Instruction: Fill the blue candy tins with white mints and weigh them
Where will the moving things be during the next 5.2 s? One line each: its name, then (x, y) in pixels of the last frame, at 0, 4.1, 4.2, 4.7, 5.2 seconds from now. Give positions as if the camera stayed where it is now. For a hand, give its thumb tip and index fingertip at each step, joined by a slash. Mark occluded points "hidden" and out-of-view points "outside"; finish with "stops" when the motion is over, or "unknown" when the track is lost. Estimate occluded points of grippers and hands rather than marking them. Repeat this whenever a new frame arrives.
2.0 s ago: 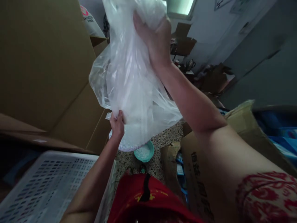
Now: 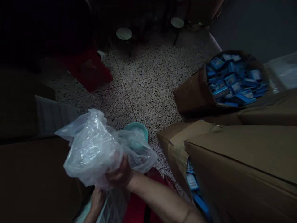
large translucent plastic bag: (100, 152) (108, 144) (108, 145) (108, 138) (111, 141)
left hand: (105, 186)/(106, 188) (69, 191)/(61, 186) (72, 186)/(64, 183) (105, 152)/(102, 146) (104, 169)/(99, 165)
right hand: (96, 173)/(94, 162) (120, 124)/(121, 121) (122, 123)/(123, 120) (102, 155)/(105, 142) (109, 142)/(112, 136)

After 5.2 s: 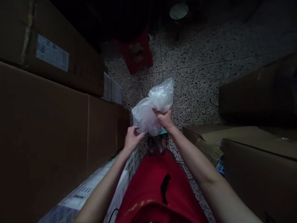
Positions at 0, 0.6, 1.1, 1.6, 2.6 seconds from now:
large translucent plastic bag: (152, 110) (156, 114) (161, 114) (164, 113) (159, 114)
left hand: (143, 128)/(139, 125) (134, 139)/(134, 142) (146, 131)/(144, 132) (142, 124)/(140, 122) (128, 119)/(127, 120)
right hand: (152, 109)/(154, 106) (160, 114)/(163, 110) (164, 117)/(167, 112) (165, 116)/(168, 111) (162, 114)/(166, 108)

